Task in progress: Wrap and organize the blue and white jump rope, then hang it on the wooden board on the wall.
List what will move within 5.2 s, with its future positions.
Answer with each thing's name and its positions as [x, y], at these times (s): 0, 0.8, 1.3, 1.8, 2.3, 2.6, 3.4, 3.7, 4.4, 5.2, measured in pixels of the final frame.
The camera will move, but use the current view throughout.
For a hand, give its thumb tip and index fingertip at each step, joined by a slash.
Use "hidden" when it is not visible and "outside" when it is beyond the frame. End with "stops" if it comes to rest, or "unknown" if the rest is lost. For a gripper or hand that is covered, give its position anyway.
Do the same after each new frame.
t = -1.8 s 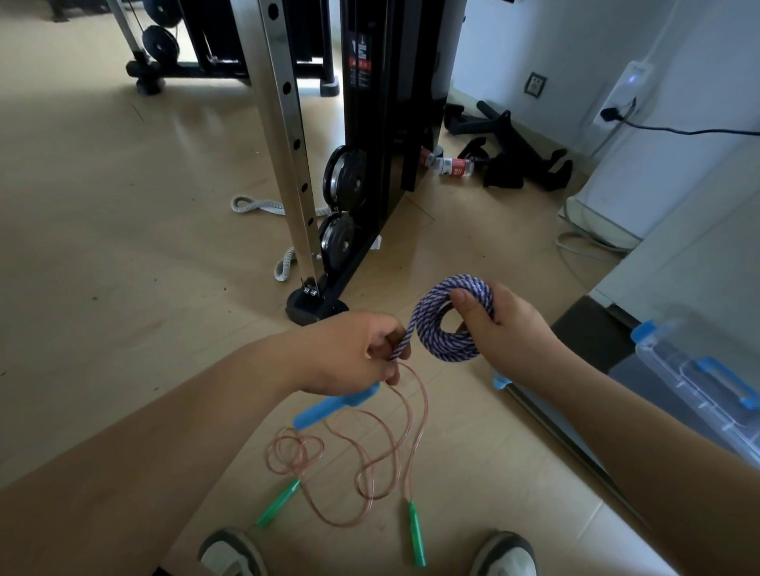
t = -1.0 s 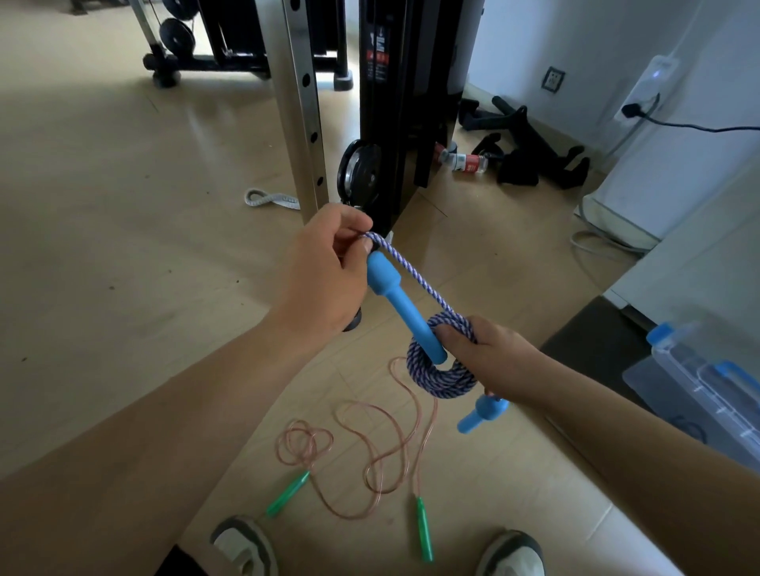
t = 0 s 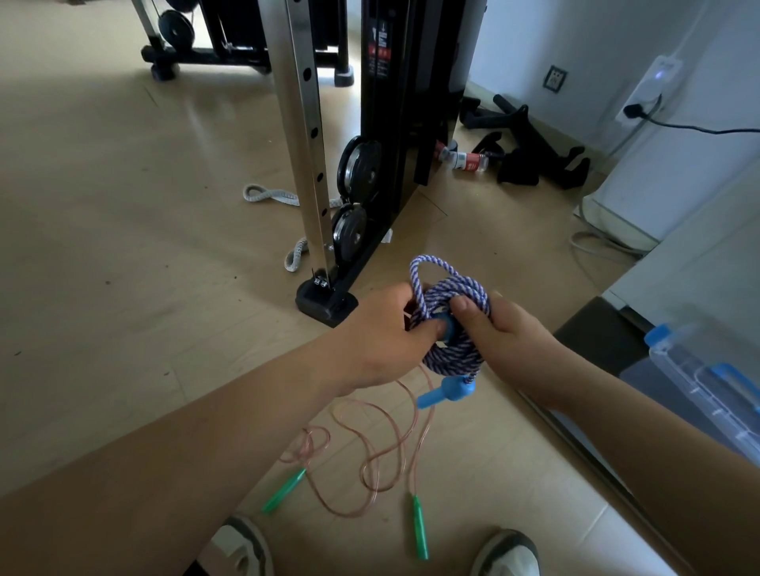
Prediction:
blue and white jump rope with blue handles: [451, 327] [448, 332] [446, 328] [445, 342] [441, 347] [443, 351] [405, 302] [429, 321] [458, 321] [461, 324]
left hand: [447, 316]/[443, 308] [455, 337]/[442, 328] [438, 339]/[448, 296] [450, 344]/[457, 312] [457, 324]/[437, 342] [431, 343]/[453, 324] [391, 285]/[411, 273] [411, 304]/[431, 301] [438, 307]/[448, 297] [438, 310]/[455, 301]
right hand: [450, 293]/[455, 327] [448, 307]/[457, 325] [447, 306]/[449, 321] [446, 313]/[444, 333] [449, 326]/[458, 341] [446, 333]/[453, 340] [485, 372]/[463, 341] [496, 301]/[481, 269] [461, 314]/[485, 266] [454, 325]/[461, 297]

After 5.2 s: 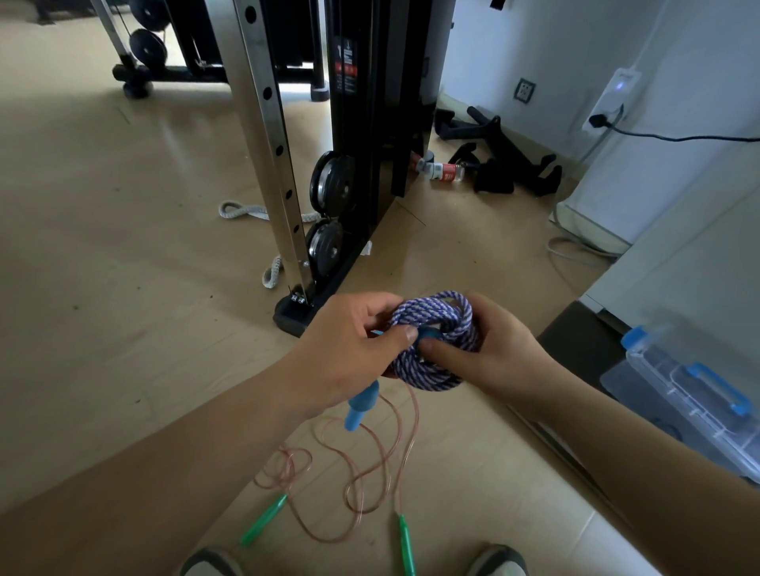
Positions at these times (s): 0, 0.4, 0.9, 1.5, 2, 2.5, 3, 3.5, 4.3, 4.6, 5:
blue and white jump rope with blue handles: [430, 341] [432, 345] [434, 350] [425, 337] [421, 359] [415, 361] [412, 325] [512, 184] hidden hidden outside
left hand: [406, 328]/[423, 318] [416, 335]/[424, 329] [408, 330]/[421, 325] [396, 316]/[408, 309] [412, 360]/[427, 323] [403, 361]/[433, 318] [399, 307]/[411, 284] [494, 171]/[504, 157] unknown
right hand: [423, 342]/[430, 314] [442, 340]/[442, 329] [419, 369]/[423, 341] [442, 390]/[422, 323] [449, 371]/[432, 339] [434, 361]/[409, 314] [401, 294]/[405, 326] [523, 136]/[502, 198] unknown

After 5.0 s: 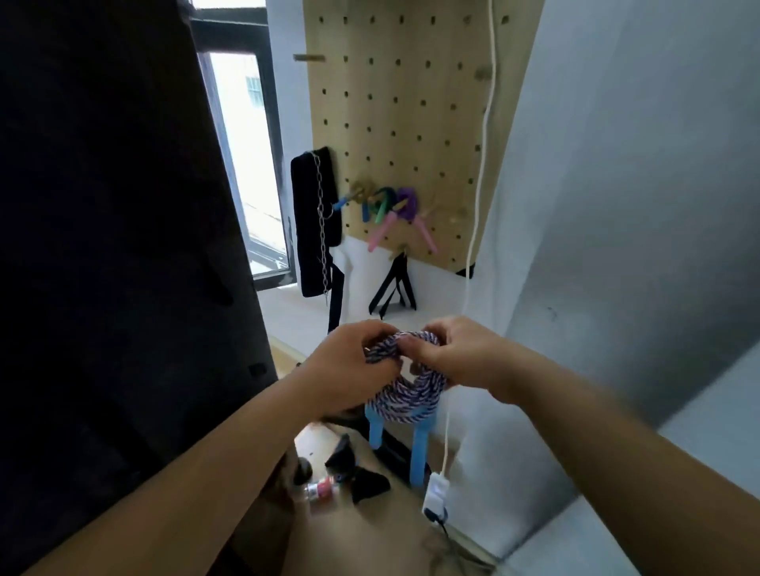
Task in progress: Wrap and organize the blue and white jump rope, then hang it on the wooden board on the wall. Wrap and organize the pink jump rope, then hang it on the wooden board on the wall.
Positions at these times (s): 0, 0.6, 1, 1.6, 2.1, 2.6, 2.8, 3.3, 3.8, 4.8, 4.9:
blue and white jump rope with blue handles: [405, 379] [414, 225] [421, 214] [427, 212] [417, 222] [394, 265] hidden hidden hidden hidden hidden
left hand: [392, 362]/[407, 346] [411, 213]/[412, 207] [411, 201]/[415, 197] [410, 207]/[420, 205] [385, 226]/[396, 220] [284, 393]/[287, 395] [220, 540]/[228, 535] outside unknown
right hand: [394, 339]/[406, 353] [409, 205]/[416, 213] [417, 196]/[423, 205] [421, 199]/[433, 202] [398, 197]/[402, 198] [302, 385]/[310, 378] [244, 499]/[247, 489] outside unknown

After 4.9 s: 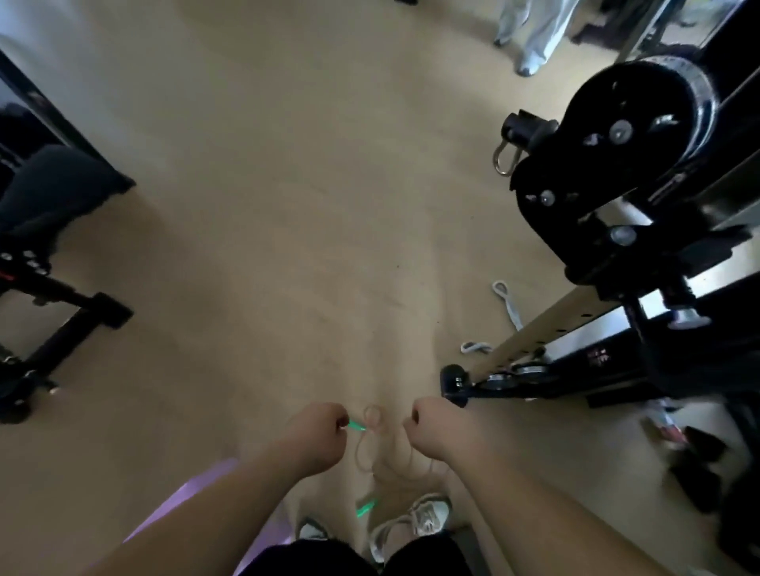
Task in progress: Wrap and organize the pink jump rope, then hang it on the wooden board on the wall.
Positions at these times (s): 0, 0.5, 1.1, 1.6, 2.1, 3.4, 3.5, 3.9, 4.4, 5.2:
pink jump rope with green handles: [374, 457] [374, 457] [374, 457] [374, 457] [389, 451] [399, 474] [395, 469] [395, 455] [398, 462] [404, 473]
left hand: [336, 429]/[343, 423] [350, 398]/[357, 396] [370, 442]/[370, 443] [373, 460]/[378, 454] [358, 442]/[362, 436] [422, 459]/[420, 461] [421, 455]/[419, 457] [415, 440]/[409, 442] [449, 431]/[444, 439] [442, 442]/[448, 437]
right hand: [402, 414]/[414, 425] [410, 408]/[419, 422] [407, 474]/[405, 485] [389, 469]/[387, 473] [376, 452]/[373, 456] [429, 455]/[420, 463] [426, 453]/[416, 461] [448, 447]/[437, 450] [441, 462]/[420, 467] [433, 476]/[420, 484]

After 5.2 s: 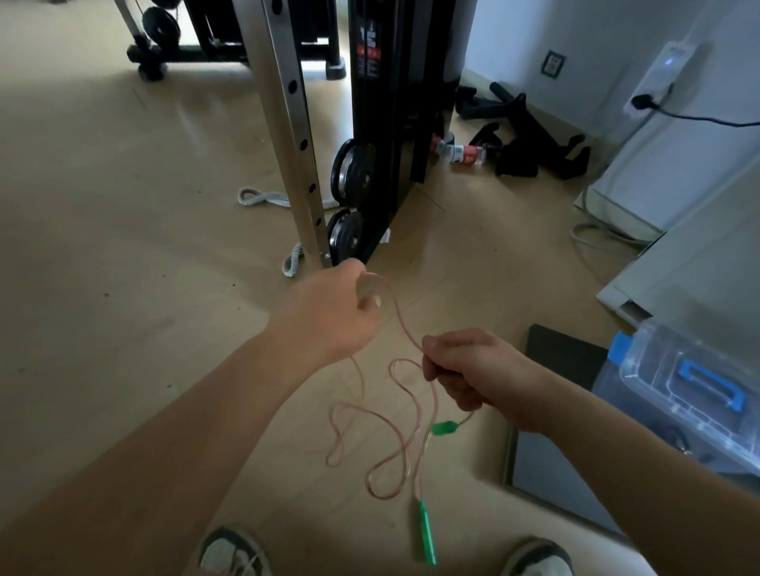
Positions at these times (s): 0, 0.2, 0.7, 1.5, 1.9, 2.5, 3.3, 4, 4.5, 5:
pink jump rope with green handles: [392, 410] [387, 412] [387, 399] [397, 404] [401, 413] [416, 406] [404, 387] [405, 383] [439, 339] [441, 338]
left hand: [369, 294]/[368, 284] [405, 338]/[391, 251] [373, 254]/[387, 271] [398, 288]/[389, 300] [436, 355]/[423, 368] [430, 376]/[415, 389] [423, 327]/[418, 342] [426, 321]/[418, 335] [427, 380]/[413, 393] [394, 322]/[387, 338]
right hand: [422, 343]/[427, 378] [407, 317]/[415, 355] [429, 321]/[430, 357] [420, 314]/[412, 343] [426, 312]/[423, 338] [430, 302]/[432, 327] [426, 304]/[417, 335] [427, 304]/[416, 333] [447, 278]/[419, 293] [434, 282]/[402, 310]

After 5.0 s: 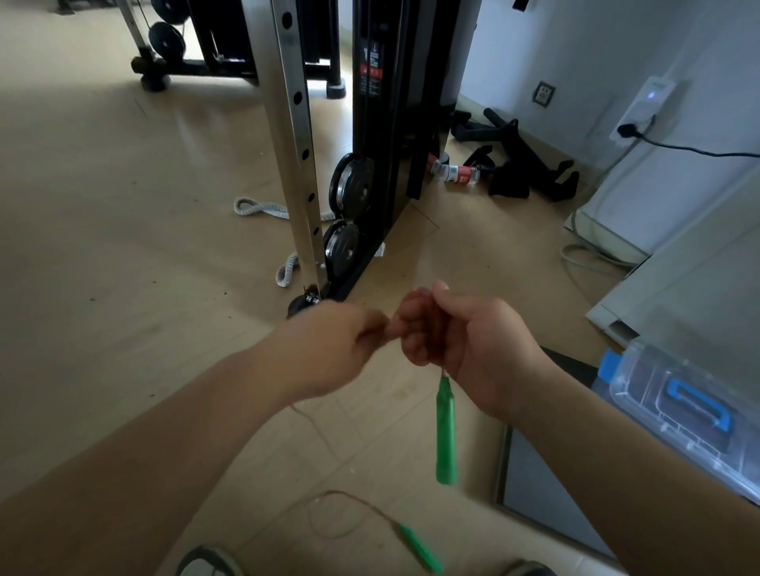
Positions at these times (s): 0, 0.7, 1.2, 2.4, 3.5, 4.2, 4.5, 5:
pink jump rope with green handles: [437, 347] [429, 344] [419, 340] [440, 325] [430, 349] [425, 337] [407, 349] [450, 321]
left hand: [391, 328]/[383, 345] [387, 337]/[387, 350] [398, 303]/[398, 307] [424, 377]/[422, 390] [426, 366]/[437, 342] [401, 320]/[416, 314] [382, 333]/[385, 343] [384, 365]/[396, 372]
right hand: [432, 290]/[400, 316] [430, 289]/[396, 314] [421, 310]/[405, 345] [443, 285]/[421, 310] [424, 276]/[441, 335] [426, 279]/[418, 327] [408, 322]/[400, 318] [466, 284]/[454, 324]

